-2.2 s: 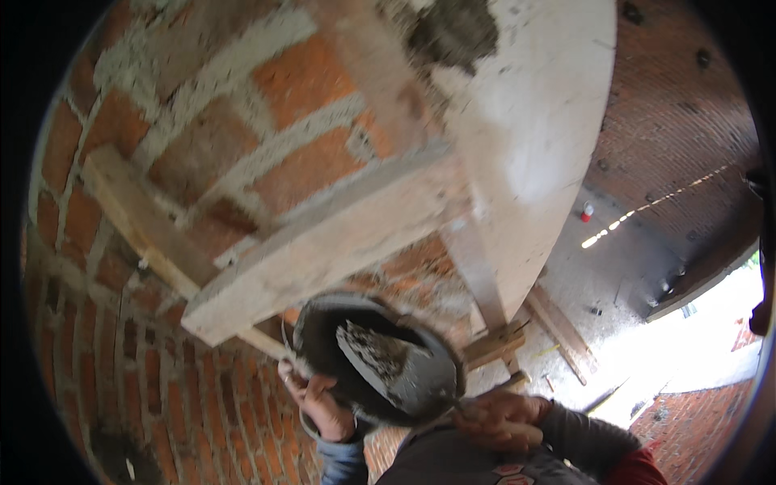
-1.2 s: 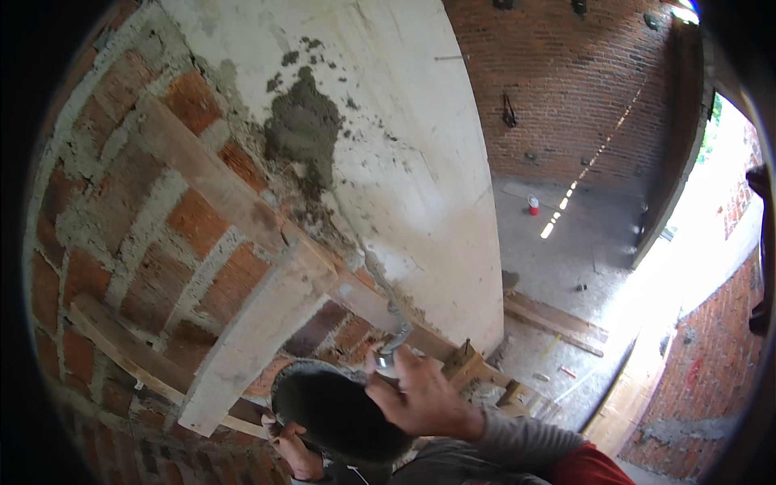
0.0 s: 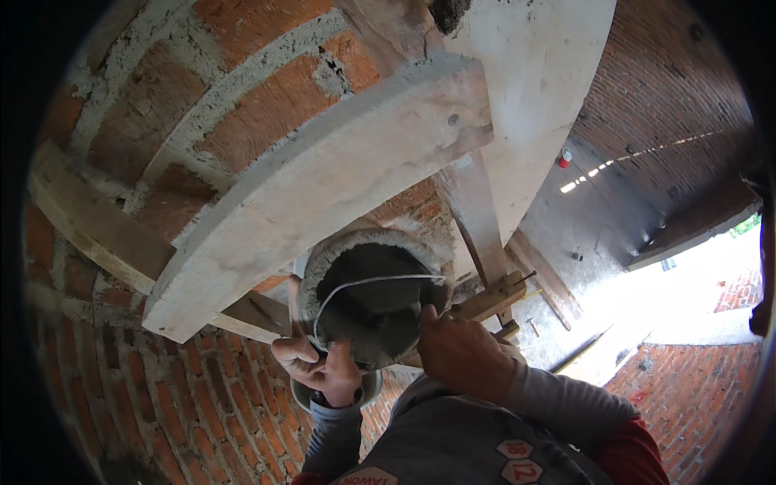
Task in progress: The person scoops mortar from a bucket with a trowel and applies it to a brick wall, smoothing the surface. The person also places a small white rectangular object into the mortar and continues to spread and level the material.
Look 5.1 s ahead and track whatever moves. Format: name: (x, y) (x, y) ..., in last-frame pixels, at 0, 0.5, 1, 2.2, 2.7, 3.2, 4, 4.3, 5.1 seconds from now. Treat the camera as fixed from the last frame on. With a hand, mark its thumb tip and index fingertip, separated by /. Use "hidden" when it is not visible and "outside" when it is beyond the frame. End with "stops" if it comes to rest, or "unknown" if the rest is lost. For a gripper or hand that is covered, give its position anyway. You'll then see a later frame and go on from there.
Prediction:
steel trowel with wooden handle: (394, 297) (393, 316) (404, 298) (416, 319) (599, 256) (667, 235) (482, 309) (429, 314) (435, 327)
mortar-crusted bucket with wire handle: (370, 299) (363, 294) (369, 286) (397, 289) (360, 294) (357, 308) (375, 310) (406, 314) (399, 321)
left hand: (332, 332)/(302, 347) (319, 325)/(291, 343) (343, 330)/(313, 346) (340, 312)/(303, 299) (299, 296)/(277, 261) (289, 321)/(278, 289) (322, 330)/(301, 319) (377, 353)/(367, 356) (372, 366)/(354, 372)
right hand: (439, 349)/(439, 315) (441, 360)/(444, 343) (435, 355)/(438, 345) (478, 374)/(482, 387) (601, 398)/(586, 389) (587, 165)/(599, 167) (554, 346)/(554, 342) (466, 361)/(467, 346) (467, 362)/(465, 347)

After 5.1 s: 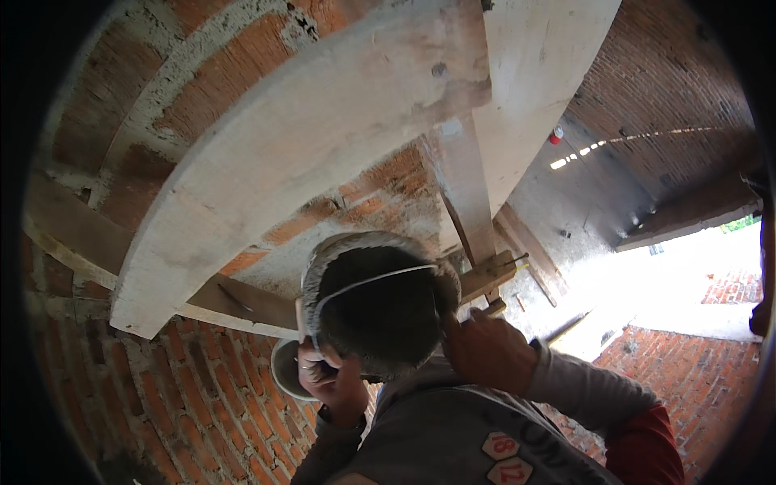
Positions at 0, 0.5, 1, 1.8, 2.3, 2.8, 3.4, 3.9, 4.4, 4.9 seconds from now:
steel trowel with wooden handle: (418, 309) (433, 298) (410, 344) (484, 297) (754, 292) (561, 110) (687, 242) (673, 300) (656, 186) (623, 1)
mortar-crusted bucket with wire handle: (378, 306) (394, 306) (380, 317) (341, 280) (350, 274) (346, 297) (578, 290) (608, 281) (561, 260) hidden
left hand: (349, 354)/(330, 363) (376, 362)/(363, 374) (359, 376)/(327, 380) (282, 299)/(262, 283) (290, 298)/(276, 298) (276, 325)/(265, 292) (570, 283)/(574, 244) (618, 244)/(598, 201) (117, 81)/(122, 56) (195, 53)/(196, 24)
right hand: (452, 348)/(450, 331) (456, 355)/(461, 350) (439, 379)/(448, 390) (571, 400)/(552, 401) (705, 125)/(710, 143) (533, 176)/(540, 165) (666, 284)/(639, 287) (638, 309)/(633, 319) (613, 234)/(605, 240) (569, 62)/(565, 72)

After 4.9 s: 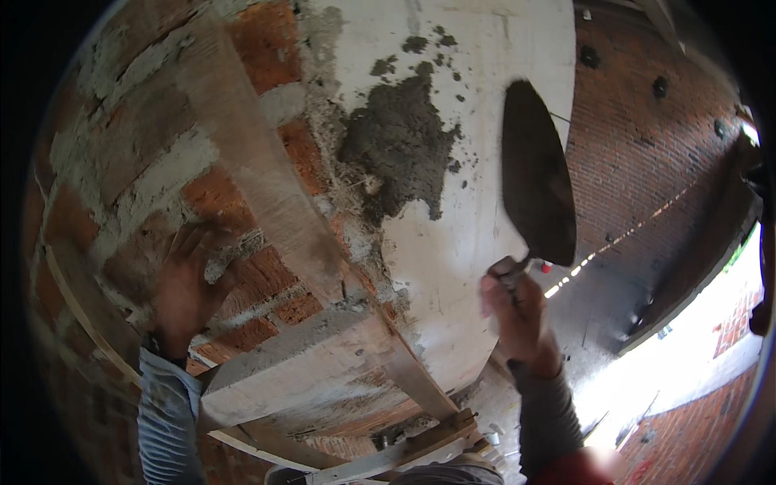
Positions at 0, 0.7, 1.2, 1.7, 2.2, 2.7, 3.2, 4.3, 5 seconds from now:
steel trowel with wooden handle: (538, 188) (509, 111) (455, 111) (456, 109) (508, 77) (434, 110) (490, 54) (461, 199) (496, 180)
left hand: (224, 261)/(223, 238) (224, 263)/(224, 248) (221, 265)/(223, 251) (218, 268)/(220, 252) (221, 263)/(221, 250) (227, 262)/(225, 247) (222, 266)/(222, 251) (212, 264)/(209, 253) (210, 265)/(206, 256)
right hand: (484, 278)/(486, 281) (560, 118)/(578, 114) (508, 90)/(539, 100) (500, 83)/(520, 85) (544, 58)/(560, 57) (481, 80)/(507, 75) (535, 42)/(558, 52) (498, 221)/(517, 232) (510, 207)/(522, 234)

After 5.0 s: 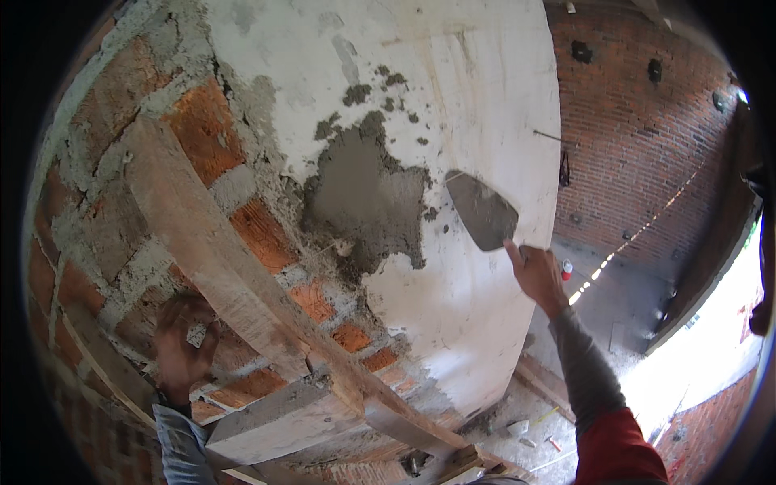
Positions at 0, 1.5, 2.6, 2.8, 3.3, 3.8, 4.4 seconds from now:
steel trowel with wooden handle: (485, 213) (399, 280) (465, 251) (471, 268) (456, 302) (506, 314) (455, 478)
left hand: (207, 329)/(202, 321) (212, 326)/(198, 310) (199, 421)/(206, 424) (198, 421)/(206, 422) (195, 426)/(204, 420) outside/(282, 480) outside
right hand: (502, 241)/(518, 267) (422, 313)/(433, 329) (485, 271)/(491, 288) (486, 295)/(493, 314) (478, 322)/(484, 332) (502, 332)/(499, 337) outside

